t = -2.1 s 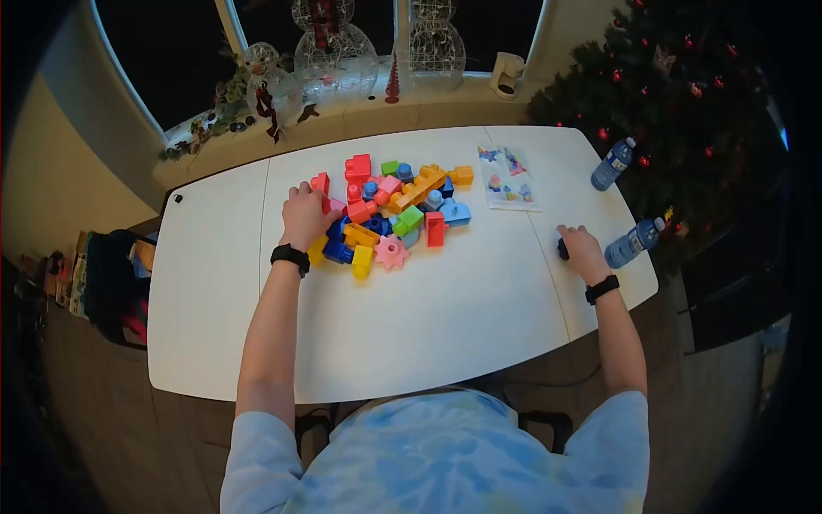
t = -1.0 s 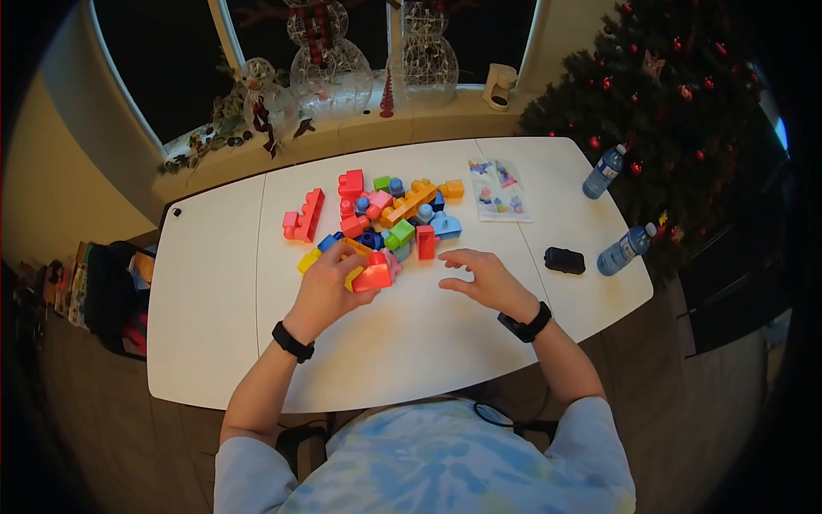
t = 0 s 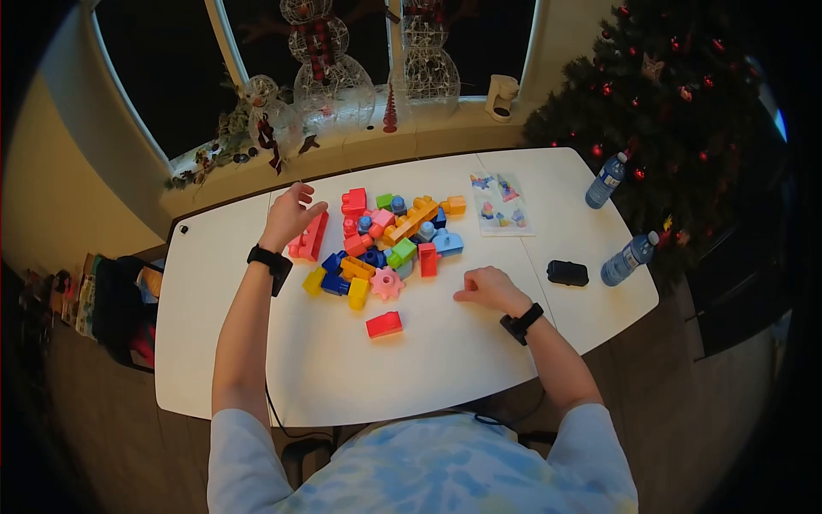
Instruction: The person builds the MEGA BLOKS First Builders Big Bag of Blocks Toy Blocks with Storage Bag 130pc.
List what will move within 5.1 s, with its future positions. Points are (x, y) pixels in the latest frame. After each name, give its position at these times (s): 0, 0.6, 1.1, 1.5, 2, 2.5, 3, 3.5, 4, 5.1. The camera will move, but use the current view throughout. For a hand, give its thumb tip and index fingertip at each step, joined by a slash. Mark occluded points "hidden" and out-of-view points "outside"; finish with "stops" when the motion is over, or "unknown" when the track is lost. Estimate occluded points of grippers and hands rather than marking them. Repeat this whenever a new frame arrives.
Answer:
red two-stud block: (384, 325) (384, 325) (384, 325) (382, 324) (380, 322) (377, 325) (380, 326) (381, 326) (377, 327) (365, 331)
red two-stud block: (355, 200) (356, 200) (380, 253) (422, 302) (401, 322) (394, 330) stops
red two-stud block: (349, 226) (349, 226) (349, 226) (349, 226) (349, 226) (349, 226) (349, 226) (326, 215) (434, 316) (434, 319)
left hand: (324, 203)/(309, 191) (357, 211)/(351, 186) (377, 277)/(394, 235) (407, 321)/(410, 277) (391, 334)/(382, 313) (387, 336)/(380, 316) (387, 336)/(379, 315) (387, 336)/(380, 318) (385, 334)/(379, 318) (311, 239)/(301, 238)
right hand: (457, 296)/(471, 291) (454, 294)/(470, 291) (451, 296)/(460, 286) (420, 314)/(420, 281) (400, 331)/(398, 309) (407, 270)/(408, 250) (353, 213)/(343, 215) (329, 219)/(328, 206) (429, 324)/(429, 307) (447, 301)/(448, 268)

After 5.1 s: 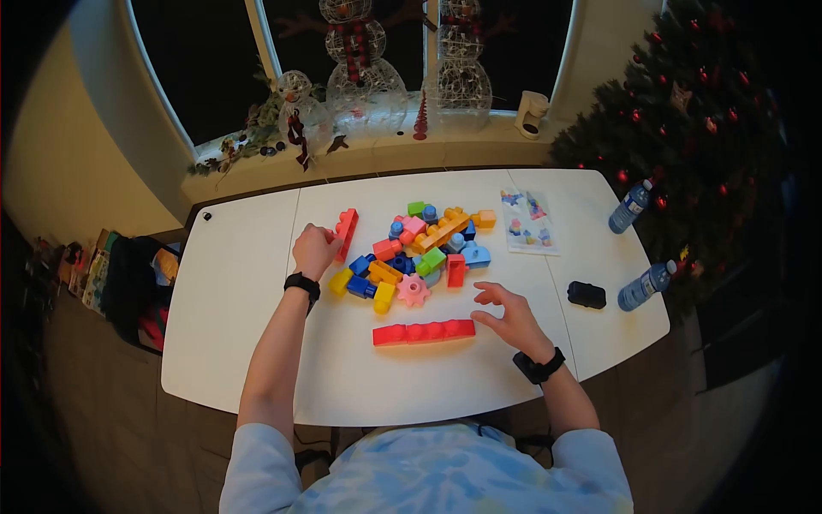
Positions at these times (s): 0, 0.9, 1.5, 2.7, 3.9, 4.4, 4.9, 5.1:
red two-stud block: (389, 335) (389, 335) (384, 334) (376, 346) stops
long pink four-stud block: (344, 234) (394, 246) (423, 328) (418, 342) stops
long orange four-stud block: (443, 231) (443, 231) (443, 231) (437, 233) (418, 329) stops
left hand: (339, 239)/(329, 238) (376, 265)/(373, 239) (407, 339)/(407, 316) (391, 356)/(389, 330) (391, 354)/(386, 316) stops
right hand: (473, 312)/(476, 281) (483, 315)/(488, 284) (451, 333)/(449, 309) (459, 227)/(448, 214) (455, 328)/(443, 323) (449, 357)/(436, 319) (449, 351)/(436, 316) (453, 348)/(439, 311)

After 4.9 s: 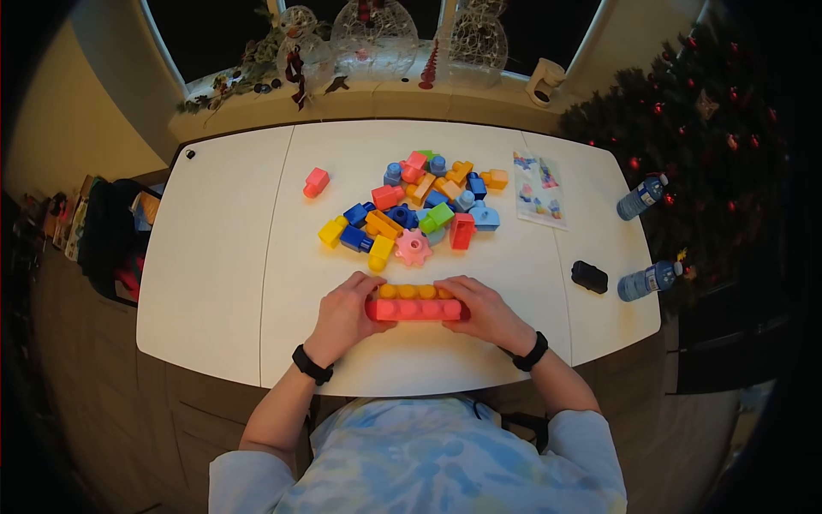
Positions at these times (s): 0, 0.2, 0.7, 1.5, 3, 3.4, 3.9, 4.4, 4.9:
small pink one-stud block: (411, 172) (411, 172) (409, 172) (384, 282) (386, 291) stops
small pink one-stud block: (316, 182) (316, 182) (316, 182) (316, 182) (321, 193) (395, 242) (404, 290) stops
right hand: (449, 322)/(438, 282) (454, 320)/(443, 276) (425, 162)/(407, 156) (388, 292)/(382, 272) (326, 190)/(321, 188) (390, 250)/(388, 226) (407, 295)/(398, 275) (409, 292)/(403, 278) (406, 182)/(397, 169)

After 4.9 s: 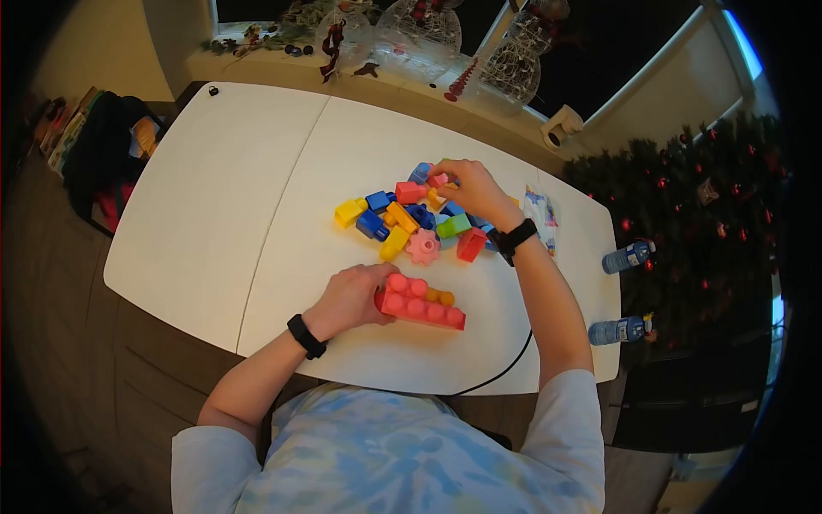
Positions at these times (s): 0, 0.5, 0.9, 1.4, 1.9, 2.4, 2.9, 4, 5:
small pink one-stud block: (411, 191) (416, 184) (449, 276) (438, 292) stops
small light pink one-stud block: (439, 180) (439, 180) (439, 180) (439, 180) (439, 180) (435, 176) (441, 170) (456, 297) (458, 296)
right hand: (439, 185)/(434, 170) (421, 193)/(412, 174) (448, 287)/(439, 262) (441, 292)/(438, 283) (443, 286)/(442, 279) (432, 170)/(433, 156) (437, 182)/(444, 162) (459, 294)/(452, 282) (426, 203)/(429, 174)

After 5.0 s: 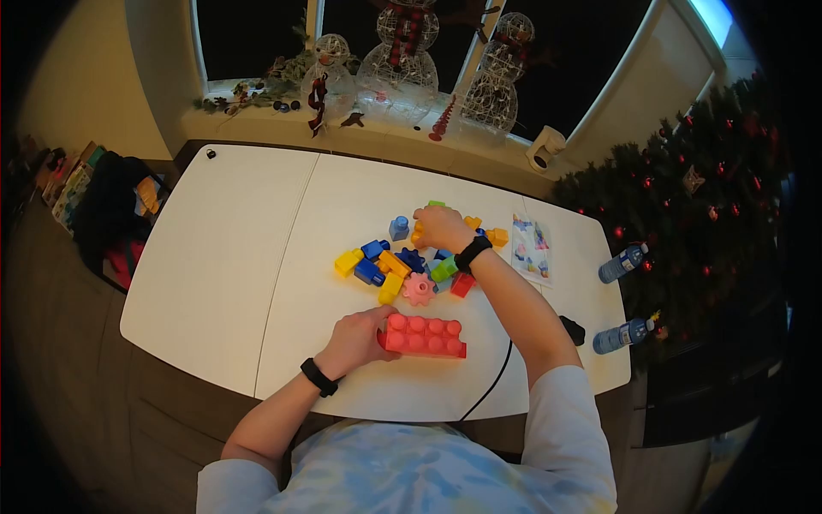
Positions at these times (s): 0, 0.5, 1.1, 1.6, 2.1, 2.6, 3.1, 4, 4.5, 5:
long pink four-stud block: (424, 344) (424, 344) (405, 342) (404, 343) (426, 346) (426, 346) (418, 350) (419, 350) (431, 353) (431, 353)
orange two-stud block: (419, 233) (424, 225) (418, 332) stops
orange two-stud block: (393, 265) (393, 265) (393, 265) (393, 265) (393, 265) (397, 272) (448, 326) (443, 332) (447, 338) (447, 338)
right hand: (417, 246)/(417, 219) (422, 241)/(420, 210) (416, 351)/(415, 309) (413, 350)/(413, 309) (408, 267)/(391, 249) (401, 266)/(384, 254) (445, 346)/(447, 302) (433, 351)/(440, 311) (480, 258)/(481, 244) (451, 236)/(455, 223)

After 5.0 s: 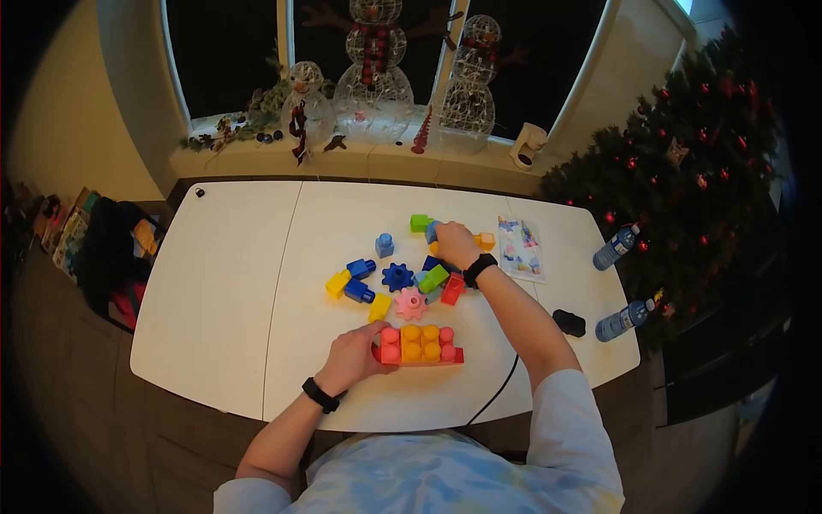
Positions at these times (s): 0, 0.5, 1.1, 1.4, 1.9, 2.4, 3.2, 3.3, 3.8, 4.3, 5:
small orange one-stud block: (437, 247) (394, 321) (392, 329) stops
small orange one-stud block: (484, 240) (484, 240) (484, 240) (484, 240) (479, 240) (480, 260) (449, 331) (450, 330) (449, 331) (450, 330) hidden
orange two-stud block: (453, 235) (453, 235) (453, 235) (453, 235) (453, 235) (453, 235) (453, 235) (453, 235) (453, 235) (452, 236) (428, 302)
right hand: (437, 246)/(440, 233) (396, 329)/(391, 309) (396, 336)/(394, 323) (403, 332)/(393, 316) (487, 238)/(478, 223) (474, 270)/(479, 248) (450, 338)/(448, 318) (451, 339)/(448, 319) (452, 338)/(446, 319) (447, 235)/(451, 212) (413, 311)/(422, 287)

